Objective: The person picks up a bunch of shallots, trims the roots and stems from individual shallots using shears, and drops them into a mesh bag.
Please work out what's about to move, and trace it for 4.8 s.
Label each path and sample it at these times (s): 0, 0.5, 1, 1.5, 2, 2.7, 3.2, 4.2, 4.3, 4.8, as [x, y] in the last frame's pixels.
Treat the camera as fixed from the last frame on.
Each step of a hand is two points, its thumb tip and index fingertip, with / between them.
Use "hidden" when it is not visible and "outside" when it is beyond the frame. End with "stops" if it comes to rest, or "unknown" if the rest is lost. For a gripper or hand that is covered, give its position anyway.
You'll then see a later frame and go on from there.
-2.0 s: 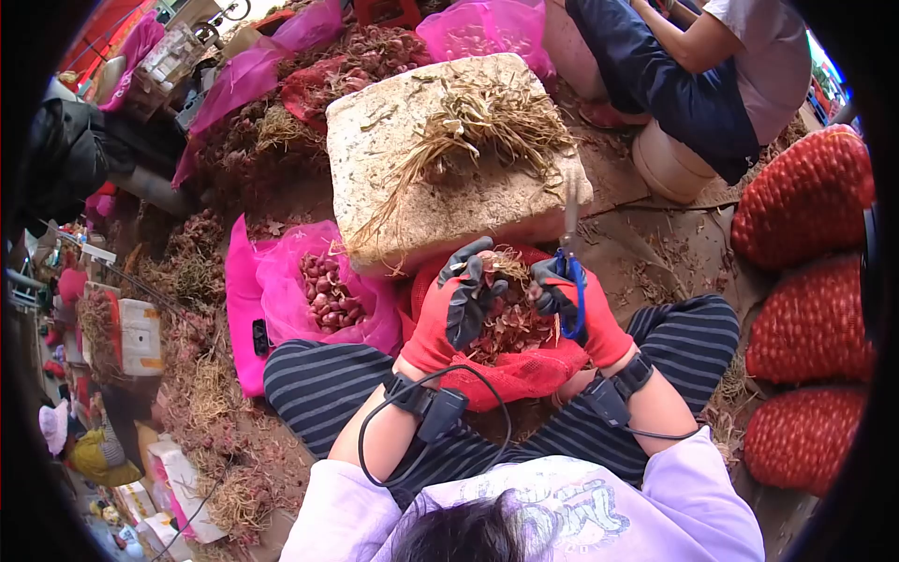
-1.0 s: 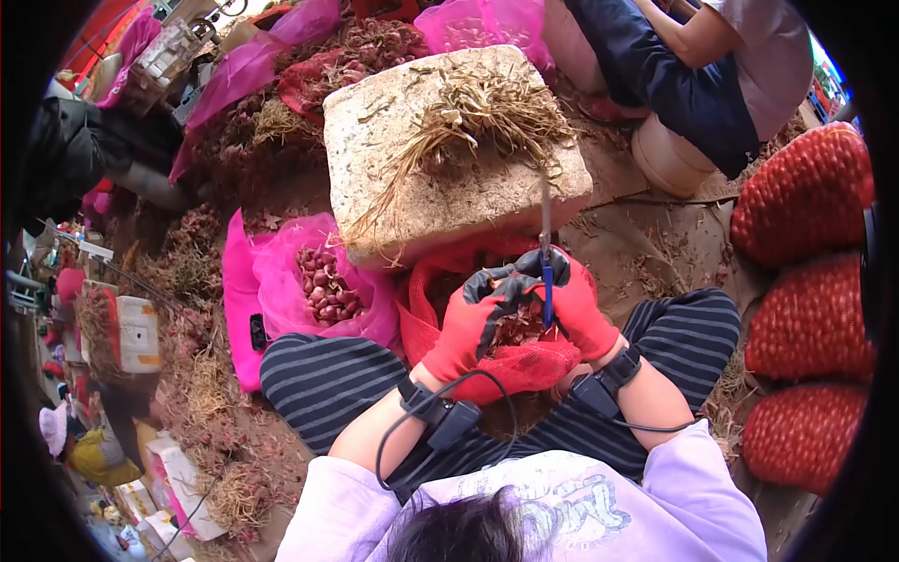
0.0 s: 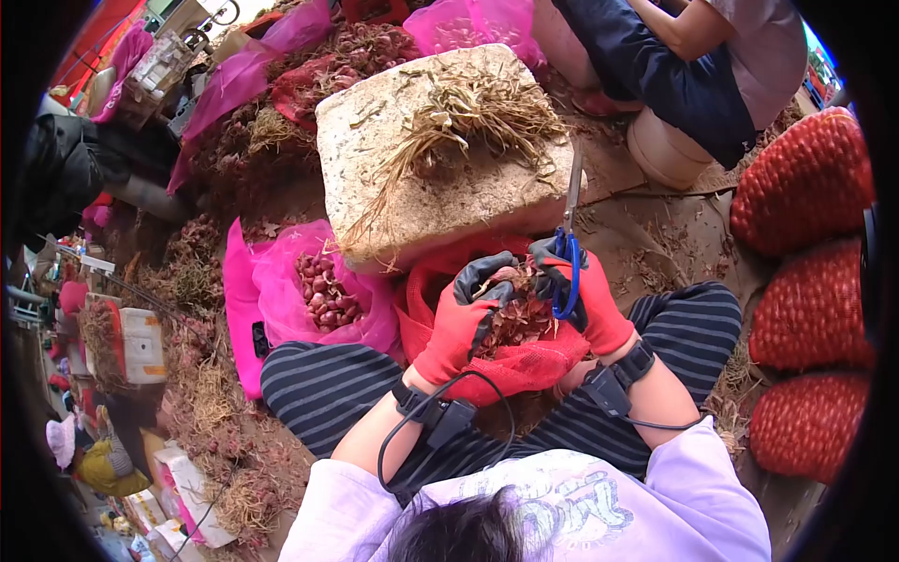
blue-handled shears: [567, 232] [563, 238] [564, 247] [575, 246] [573, 239] [518, 270] [506, 286] [539, 258] [531, 258] [543, 247]
small shallot cluster with roots: [503, 278] [509, 274] [509, 275] [512, 276] [505, 273] [500, 290] [498, 299] [496, 278] [494, 278] [514, 280]
left hand: [506, 294]/[502, 254] [507, 286]/[505, 255] [505, 280]/[508, 254] [507, 286]/[511, 254] [479, 264]/[505, 256] [504, 281]/[518, 281] [505, 292]/[514, 309] [496, 280]/[516, 268] [503, 282]/[520, 269] [513, 289]/[522, 296]
right hand: [545, 264]/[539, 252] [531, 274]/[533, 254] [529, 279]/[534, 255] [536, 277]/[538, 254] [551, 267]/[543, 252] [519, 295]/[526, 262] [512, 308]/[516, 274] [522, 295]/[530, 270] [514, 301]/[527, 270] [529, 278]/[527, 263]

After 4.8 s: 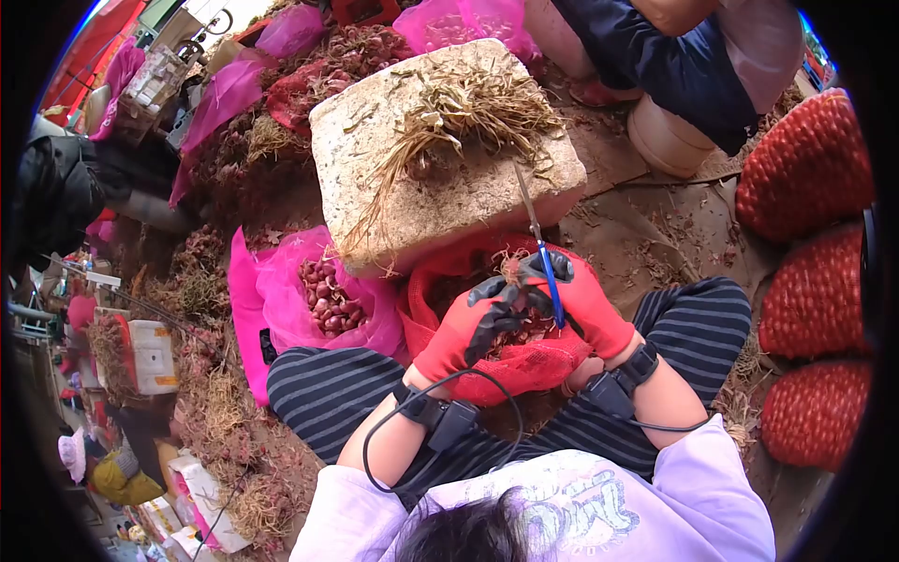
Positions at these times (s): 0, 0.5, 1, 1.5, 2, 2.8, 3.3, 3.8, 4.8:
blue-handled shears: [541, 246] [537, 299] [541, 302] [541, 299] [553, 305] [583, 246] [521, 276] [556, 235] [516, 258]
small shallot cluster with roots: [513, 281] [434, 249] [441, 251] [453, 254] [474, 266] [480, 272] [505, 299] [512, 289] [493, 279]
left hand: [511, 291]/[521, 297] [448, 250]/[458, 241] [440, 250]/[458, 243] [454, 257]/[466, 248] [474, 282]/[480, 267] [476, 258]/[494, 257] [517, 314]/[533, 313] [510, 300]/[520, 297] [500, 308]/[508, 295]
right hand: [528, 278]/[526, 263] [541, 331]/[549, 317] [547, 332]/[555, 316] [549, 329]/[560, 308] [563, 332]/[570, 309] [583, 281]/[590, 250] [520, 322]/[523, 296] [542, 268]/[529, 262] [510, 298]/[520, 270]

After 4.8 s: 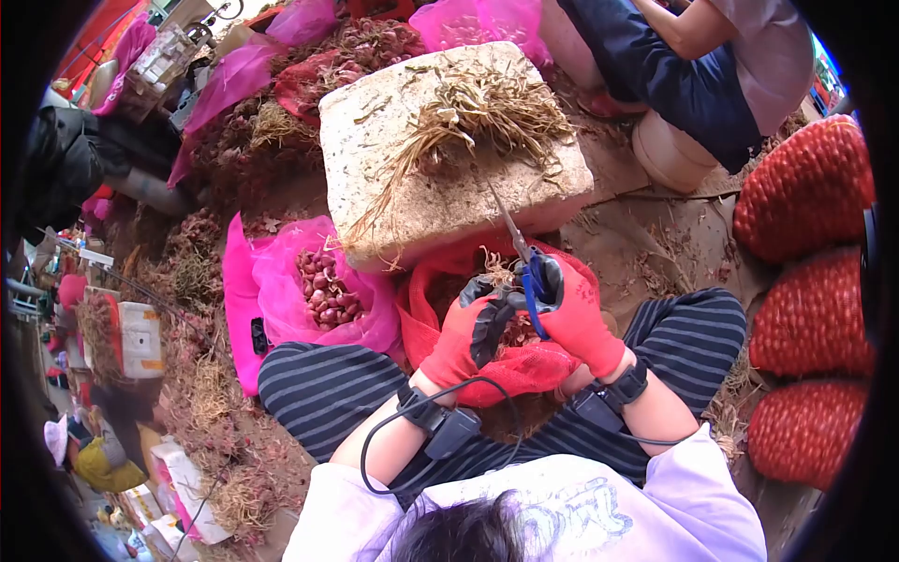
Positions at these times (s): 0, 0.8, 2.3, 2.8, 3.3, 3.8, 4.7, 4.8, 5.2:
blue-handled shears: [525, 259] [554, 245] [530, 295] [533, 294] [549, 298] [543, 301] [525, 292] [539, 272] [557, 261]
small shallot cluster with roots: [500, 278] [510, 280] [469, 250] [477, 260] [469, 256] [481, 266] [506, 302] [513, 304] [521, 308]
left hand: [505, 307]/[513, 295] [512, 289]/[519, 278] [474, 265]/[481, 255] [482, 292]/[491, 269] [470, 274]/[473, 257] [482, 293]/[494, 269] [519, 317]/[517, 299] [515, 321]/[518, 300] [516, 324]/[522, 305]
right hand: [517, 298]/[528, 271] [535, 289]/[534, 269] [520, 326]/[541, 300] [524, 326]/[544, 300] [540, 331]/[557, 298] [538, 329]/[558, 301] [528, 305]/[534, 282] [529, 303]/[534, 283] [542, 284]/[547, 273]

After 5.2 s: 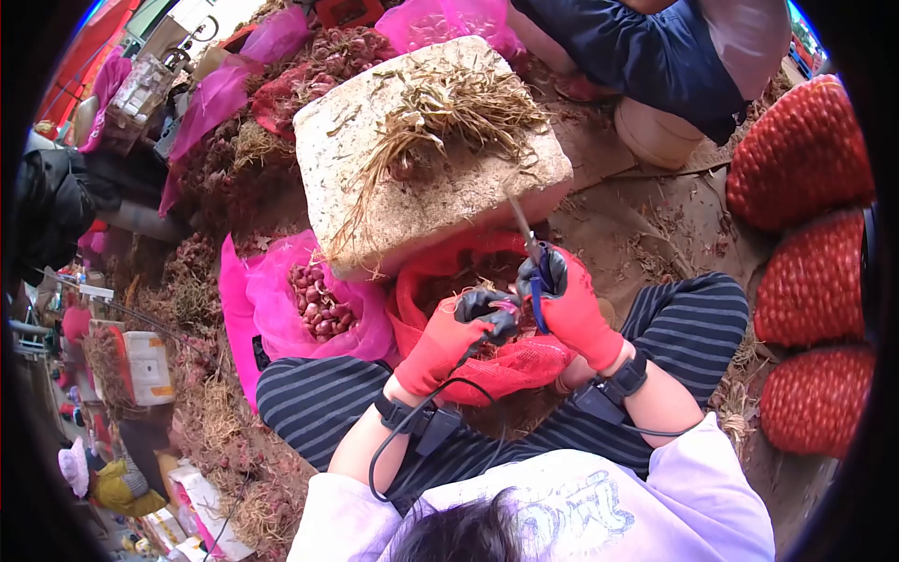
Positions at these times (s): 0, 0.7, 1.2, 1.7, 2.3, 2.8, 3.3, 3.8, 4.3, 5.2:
blue-handled shears: [535, 256] [539, 249] [552, 244] [492, 282] [503, 270] [518, 253] [506, 275] [513, 275] [521, 276] [520, 266]
small shallot cluster with roots: [503, 306] [503, 290] [490, 283] [485, 305] [485, 284] [488, 275] [497, 290] [434, 251] [434, 250] [486, 277]
left hand: [499, 323]/[504, 303] [504, 320]/[503, 276] [492, 288]/[493, 260] [485, 301]/[495, 300] [489, 293]/[492, 277] [472, 278]/[490, 267] [476, 285]/[489, 270] [430, 261]/[425, 227] [436, 265]/[423, 224] [484, 285]/[482, 254]
right hand: [521, 281]/[526, 268] [517, 289]/[519, 274] [535, 275]/[534, 260] [505, 299]/[503, 281] [500, 288]/[502, 264] [502, 283]/[506, 262] [500, 291]/[508, 269] [522, 300]/[534, 266] [528, 300]/[539, 268] [512, 298]/[524, 267]

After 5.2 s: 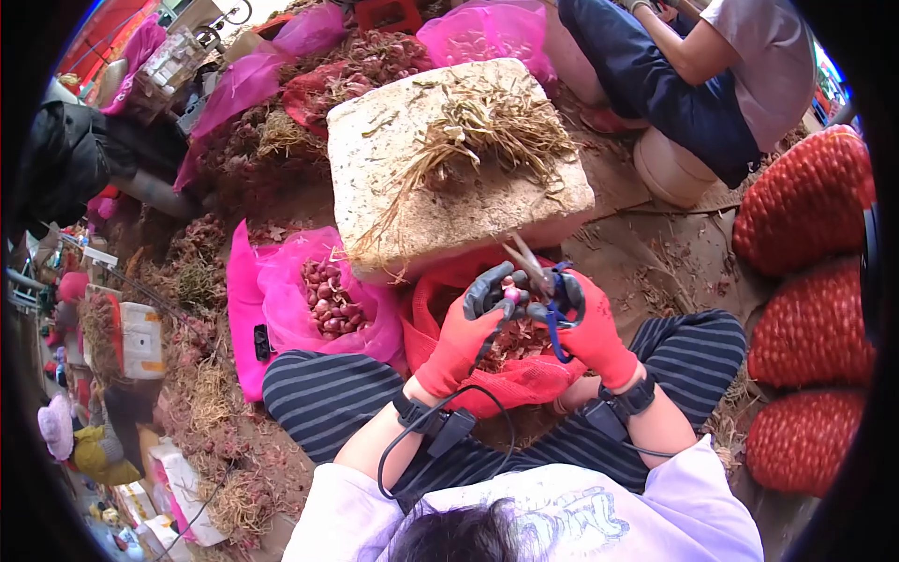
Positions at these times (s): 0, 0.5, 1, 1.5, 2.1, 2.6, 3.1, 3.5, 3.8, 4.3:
blue-handled shears: [545, 285] [586, 260] [581, 264] [566, 281] [546, 282] [528, 300] [543, 291] [551, 227] [495, 179] [518, 231]
small shallot cluster with roots: [511, 292] [523, 306] [530, 310] [529, 319] [508, 333] hidden hidden hidden hidden hidden
shallot cluster with dry stalks: [437, 177] [437, 177] [437, 177] [437, 177] [437, 177] [437, 177] [432, 178] [447, 207] [428, 248] [415, 237]
bunch of dried shallot stems: [485, 131] [485, 131] [485, 131] [485, 131] [485, 131] [485, 131] [485, 131] [505, 144] [490, 141] [479, 156]
left hand: [509, 300]/[508, 270] [525, 317]/[527, 279] [526, 328]/[530, 288] [518, 314]/[520, 308] [504, 339]/[500, 330] [341, 313]/[323, 310] [447, 190]/[412, 181] [455, 205]/[461, 212] [435, 231]/[443, 239] [428, 233]/[429, 236]
right hand: [535, 314]/[547, 287] [559, 288]/[566, 268] [549, 296]/[553, 282] [539, 310]/[541, 289] [534, 309]/[539, 284] [535, 326]/[552, 293] [548, 322]/[567, 286] [549, 264]/[561, 240] [493, 196]/[520, 190] [524, 241]/[529, 261]

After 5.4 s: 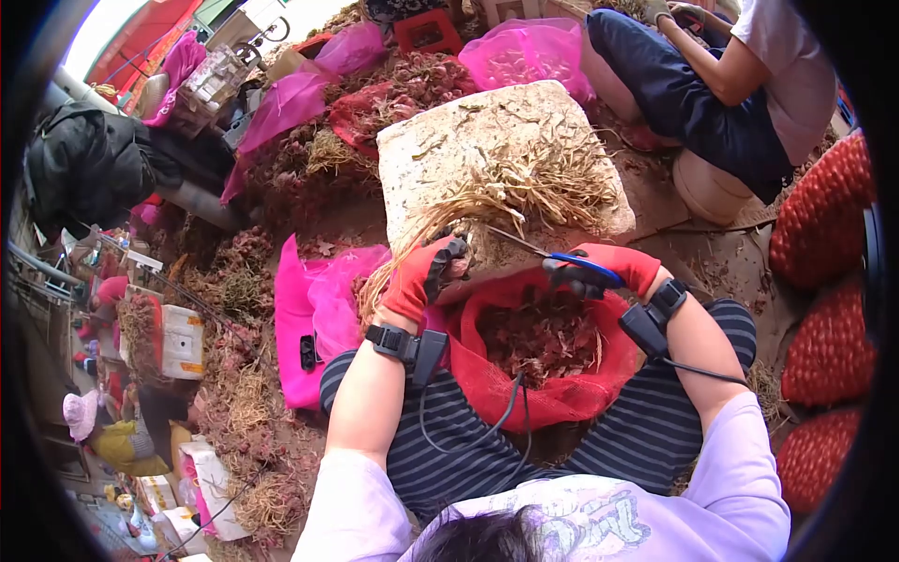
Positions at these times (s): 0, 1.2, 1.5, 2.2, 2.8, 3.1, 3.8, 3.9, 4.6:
blue-handled shears: [548, 256] [519, 244] [539, 199] [597, 254] [584, 260] [544, 302] [586, 260] [585, 256] [558, 281]
shallot cluster with dry stalks: [455, 264] [463, 265] [505, 282] [558, 276] [544, 294] [532, 284] [537, 275] [540, 281] [547, 300]
bunch of dried shallot stems: [531, 188] [537, 184] [552, 160] [547, 173] stops
left hand: [459, 238]/[463, 253] [477, 264]/[479, 256] [511, 279]/[511, 275] [546, 278]/[550, 257] [534, 273]/[559, 282] [544, 289]/[548, 281] [535, 274]/[543, 266] [535, 277]/[546, 272] [538, 280]/[552, 291]
right hand: [553, 270]/[556, 286] [519, 256]/[534, 256] [530, 218]/[557, 223] [573, 274]/[575, 258] [568, 296]/[563, 266] [559, 308]/[563, 283] [564, 283]/[567, 265] [564, 292]/[564, 272] [564, 306]/[559, 281]

